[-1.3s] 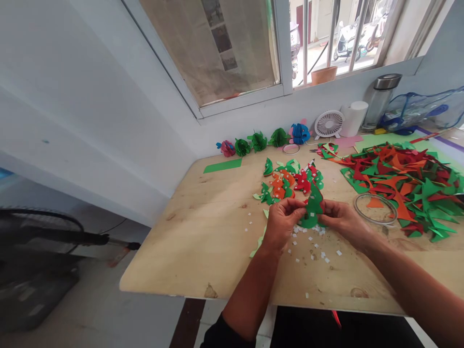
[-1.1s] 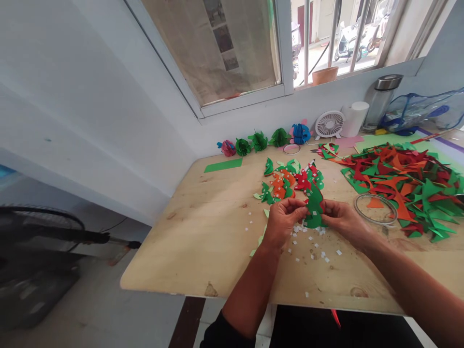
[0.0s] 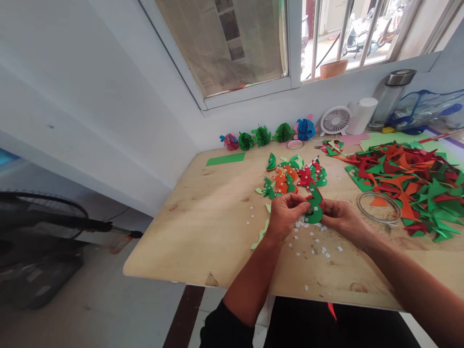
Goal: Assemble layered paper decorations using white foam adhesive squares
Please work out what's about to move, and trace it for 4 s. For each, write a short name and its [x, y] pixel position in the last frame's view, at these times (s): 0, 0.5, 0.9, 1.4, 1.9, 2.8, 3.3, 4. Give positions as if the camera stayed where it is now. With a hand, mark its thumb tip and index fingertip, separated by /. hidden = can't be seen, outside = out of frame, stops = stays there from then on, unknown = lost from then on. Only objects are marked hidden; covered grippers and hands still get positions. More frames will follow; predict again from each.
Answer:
left hand: [314, 205]/[307, 205] [315, 205]/[306, 205] [315, 208]/[311, 201] [315, 210]/[310, 204] [311, 203]/[304, 200] [308, 198]/[302, 196] [309, 199]/[303, 197] [311, 201]/[306, 196]
right hand: [313, 218]/[306, 216] [314, 220]/[307, 219] [313, 224]/[310, 224] [315, 225]/[305, 224] [312, 220]/[304, 213] [314, 209]/[317, 201] [319, 208]/[317, 209] [320, 204]/[320, 212]

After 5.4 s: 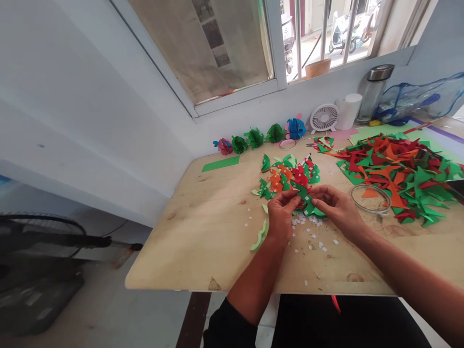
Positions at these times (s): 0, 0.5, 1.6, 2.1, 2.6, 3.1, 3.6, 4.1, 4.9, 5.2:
left hand: [303, 196]/[298, 194] [307, 198]/[303, 197] [303, 197]/[300, 196] [300, 196]/[297, 197] [298, 194]/[293, 188] [300, 193]/[296, 191] [294, 189]/[298, 186] [311, 199]/[308, 202] [309, 198]/[305, 202] [305, 194]/[300, 197]
right hand: [310, 199]/[309, 194] [309, 200]/[310, 201] [307, 205]/[311, 206] [306, 208]/[312, 210] [306, 208]/[312, 211] [304, 212]/[309, 214] [307, 207]/[310, 208] [310, 200]/[314, 203] [309, 201]/[309, 203] [306, 205]/[308, 208]

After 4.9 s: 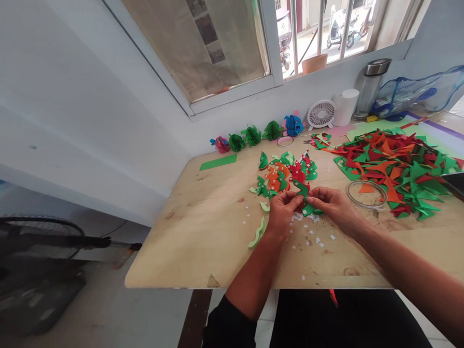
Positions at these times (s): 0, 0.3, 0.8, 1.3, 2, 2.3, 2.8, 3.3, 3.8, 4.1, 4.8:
right hand: [305, 198]/[306, 200] [302, 202]/[305, 205] [303, 205]/[304, 207] [308, 199]/[308, 203] [309, 199]/[309, 205] [310, 201]/[313, 208] [309, 200]/[311, 206] stops

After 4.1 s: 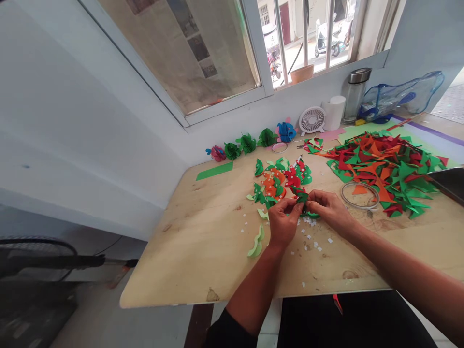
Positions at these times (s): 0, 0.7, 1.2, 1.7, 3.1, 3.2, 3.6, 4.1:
left hand: [303, 205]/[303, 205] [302, 202]/[303, 203] [298, 201]/[297, 207] [301, 204]/[300, 208] [300, 202]/[298, 210] [299, 202]/[296, 211] [294, 198]/[290, 205] [303, 203]/[297, 209]
right hand: [306, 205]/[307, 209] [306, 205]/[307, 207] [306, 202]/[304, 203] [306, 203]/[306, 207] [304, 205]/[305, 210] [303, 206]/[304, 211] [308, 201]/[311, 206] [310, 192]/[306, 198]

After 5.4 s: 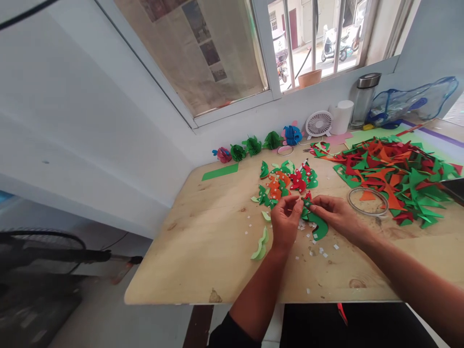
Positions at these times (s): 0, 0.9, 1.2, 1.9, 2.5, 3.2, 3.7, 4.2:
left hand: [303, 203]/[301, 200] [305, 208]/[310, 207] [303, 206]/[307, 206] [305, 208]/[309, 205] [306, 208]/[308, 204] [303, 207]/[305, 209] stops

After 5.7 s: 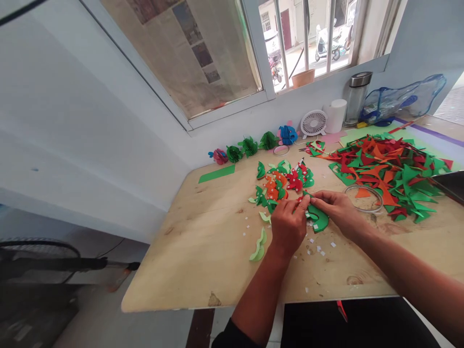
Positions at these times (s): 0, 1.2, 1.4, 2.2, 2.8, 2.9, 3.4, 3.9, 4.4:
green and red layered paper decoration: [315, 214] [318, 208] [317, 208] [308, 195] [310, 187] [308, 186] [304, 191] stops
left hand: [303, 211]/[309, 196] [317, 213]/[317, 213] [322, 220]/[318, 216] [308, 208]/[303, 203] [304, 207]/[306, 204] [304, 207]/[306, 203] [304, 207]/[305, 206] [306, 208]/[305, 206] [303, 207]/[305, 209]

